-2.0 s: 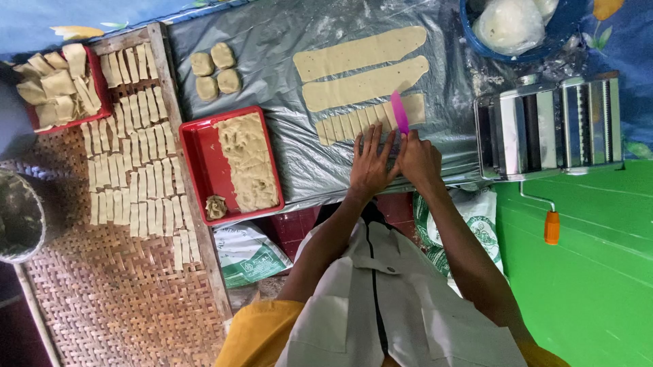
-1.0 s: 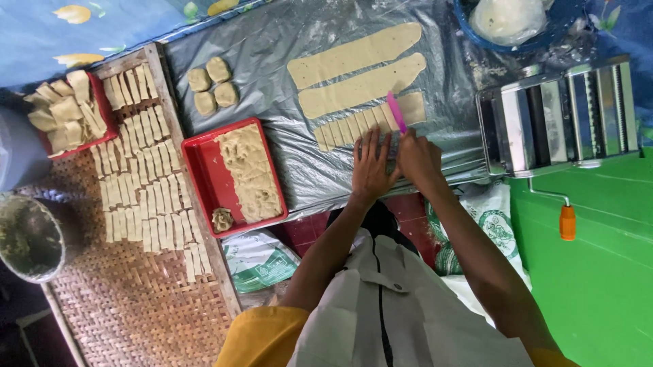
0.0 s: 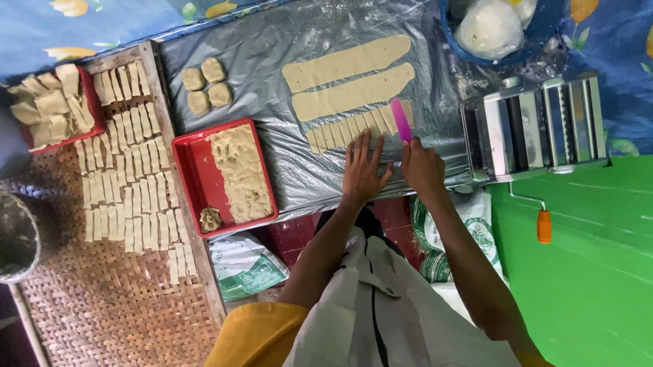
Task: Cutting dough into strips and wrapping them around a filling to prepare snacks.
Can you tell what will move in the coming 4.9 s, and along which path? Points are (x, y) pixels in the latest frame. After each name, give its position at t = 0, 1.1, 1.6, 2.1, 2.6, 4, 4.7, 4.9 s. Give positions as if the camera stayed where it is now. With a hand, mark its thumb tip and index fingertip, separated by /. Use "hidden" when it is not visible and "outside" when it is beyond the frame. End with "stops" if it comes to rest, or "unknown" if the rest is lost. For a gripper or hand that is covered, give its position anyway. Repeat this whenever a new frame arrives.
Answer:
pink plastic spatula: (402, 121) (398, 121) (414, 135) (407, 117) (408, 115) (407, 115) (432, 125) (423, 111)
right hand: (403, 142)/(409, 150) (401, 145)/(409, 151) (416, 155)/(418, 166) (407, 139)/(416, 147) (410, 137)/(416, 145) (411, 138)/(418, 142) (431, 148)/(435, 156) (423, 133)/(429, 142)

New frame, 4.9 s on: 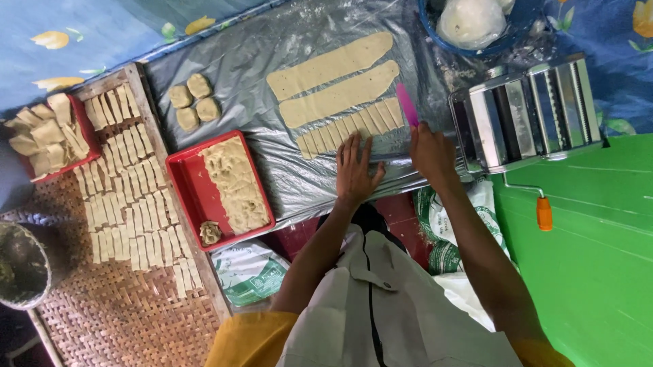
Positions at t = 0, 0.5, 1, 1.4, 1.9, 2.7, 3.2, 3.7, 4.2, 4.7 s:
pink plastic spatula: (408, 107) (403, 106) (409, 119) (430, 109) (408, 84) (366, 169) (234, 218) (259, 226) (263, 236) (302, 133)
left hand: (383, 163)/(370, 138) (384, 163)/(370, 138) (382, 163)/(369, 138) (383, 161)/(369, 138) (384, 165)/(370, 141) (340, 190)/(345, 187) (230, 234)/(230, 228) (217, 225)/(207, 218) (216, 228)/(200, 221) (208, 226)/(195, 225)
right hand: (410, 129)/(417, 137) (407, 129)/(415, 137) (412, 145)/(419, 150) (416, 135)/(432, 141) (403, 109)/(409, 113) (350, 190)/(358, 197) (234, 240)/(239, 243) (260, 249)/(271, 253) (261, 257)/(275, 265) (301, 157)/(311, 161)

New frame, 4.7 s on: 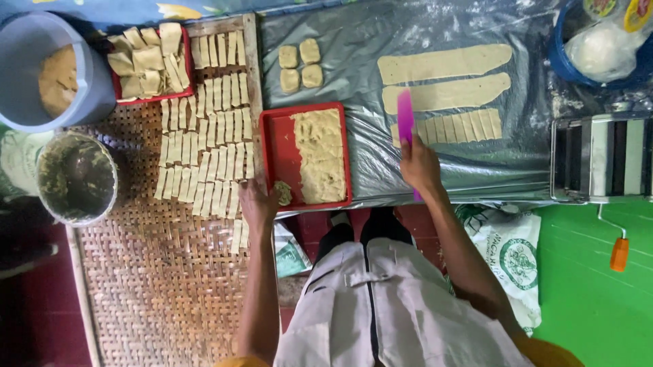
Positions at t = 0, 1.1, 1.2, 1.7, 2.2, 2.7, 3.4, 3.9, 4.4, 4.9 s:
pink plastic spatula: (406, 120) (394, 117) (394, 122) (396, 153) (424, 163) (386, 146) (365, 153) (384, 143) (404, 145) (408, 115)
left hand: (274, 193)/(261, 188) (384, 123)/(384, 105) (386, 123)/(383, 106) (384, 122)/(385, 104) (383, 120)/(378, 120) (291, 180)/(282, 175) (281, 202)/(272, 196) (286, 202)/(271, 195) (285, 205)/(270, 201) (370, 143)/(375, 126)
right hand: (401, 142)/(404, 150) (390, 150)/(400, 141) (391, 157)/(400, 152) (393, 175)/(398, 183) (426, 180)/(421, 192) (394, 164)/(392, 175) (375, 172)/(375, 182) (391, 164)/(389, 174) (407, 165)/(406, 175) (404, 139)/(410, 147)

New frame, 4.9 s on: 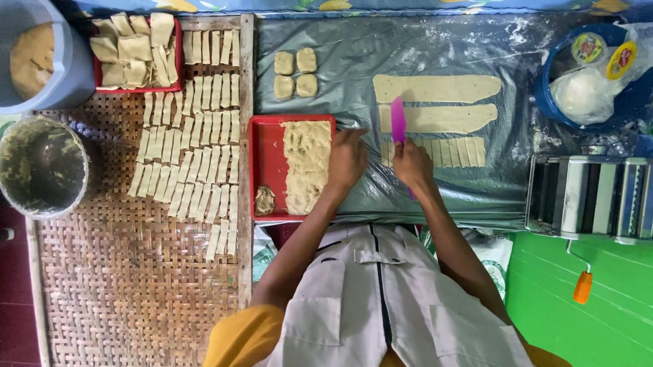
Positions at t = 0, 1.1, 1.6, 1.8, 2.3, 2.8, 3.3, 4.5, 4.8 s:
pink plastic spatula: (399, 123) (393, 121) (394, 138) (395, 143) (394, 144) (396, 120) stops
left hand: (361, 147)/(368, 131) (380, 137)/(385, 116) (380, 134)/(385, 114) (381, 131)/(385, 114) (381, 133)/(384, 117) (383, 135)/(387, 116) (388, 138)/(391, 117) stops
right hand: (393, 147)/(396, 155) (387, 148)/(393, 153) (389, 163)/(392, 170) (390, 167)/(395, 175) (388, 172)/(395, 176) (394, 143)/(395, 152) (399, 144)/(403, 153) (390, 148)/(396, 155) (391, 149)/(398, 156)

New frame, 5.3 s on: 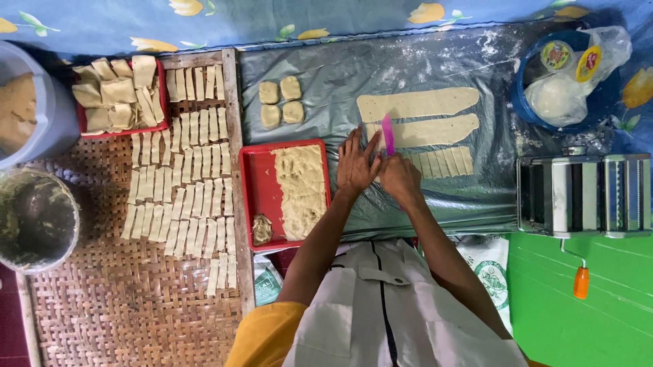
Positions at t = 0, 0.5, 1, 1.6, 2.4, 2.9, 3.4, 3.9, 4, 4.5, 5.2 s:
pink plastic spatula: (389, 137) (389, 138) (392, 149) (395, 165) (397, 139) (396, 143) (402, 165) (399, 147) (397, 142) (408, 141) (404, 138)
left hand: (379, 154)/(380, 132) (378, 154)/(377, 133) (379, 154)/(378, 133) (380, 158)/(381, 135) (390, 166)/(386, 143) stops
right hand: (385, 161)/(391, 168) (383, 164)/(391, 170) (390, 172)/(394, 183) (394, 188)/(398, 196) (397, 161)/(401, 169) (395, 166)/(399, 176) (401, 188)/(408, 194) (394, 174)/(400, 182) (394, 166)/(400, 176) (408, 161)/(413, 169) (401, 161)/(406, 168)

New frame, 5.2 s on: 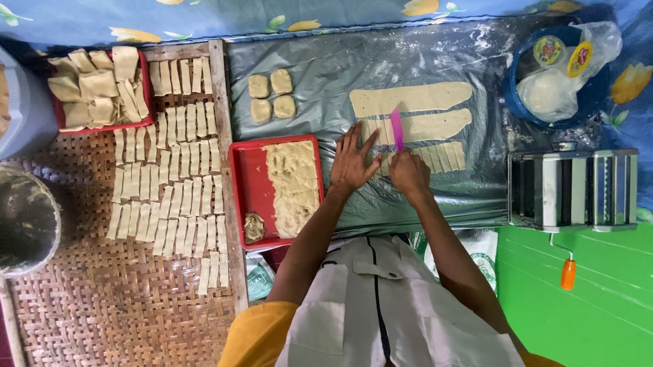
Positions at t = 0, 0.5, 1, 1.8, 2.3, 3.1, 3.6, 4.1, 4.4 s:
pink plastic spatula: (398, 131) (401, 143) (405, 155) (410, 129) (409, 134) (413, 147) (416, 126) stops
right hand: (395, 154)/(400, 161) (401, 167)/(405, 176) (407, 178)/(409, 186) (412, 152)/(417, 158) (411, 155)/(414, 163) (411, 171)/(416, 180) (415, 148)/(419, 156) (421, 151)/(425, 160) (421, 151)/(424, 160)

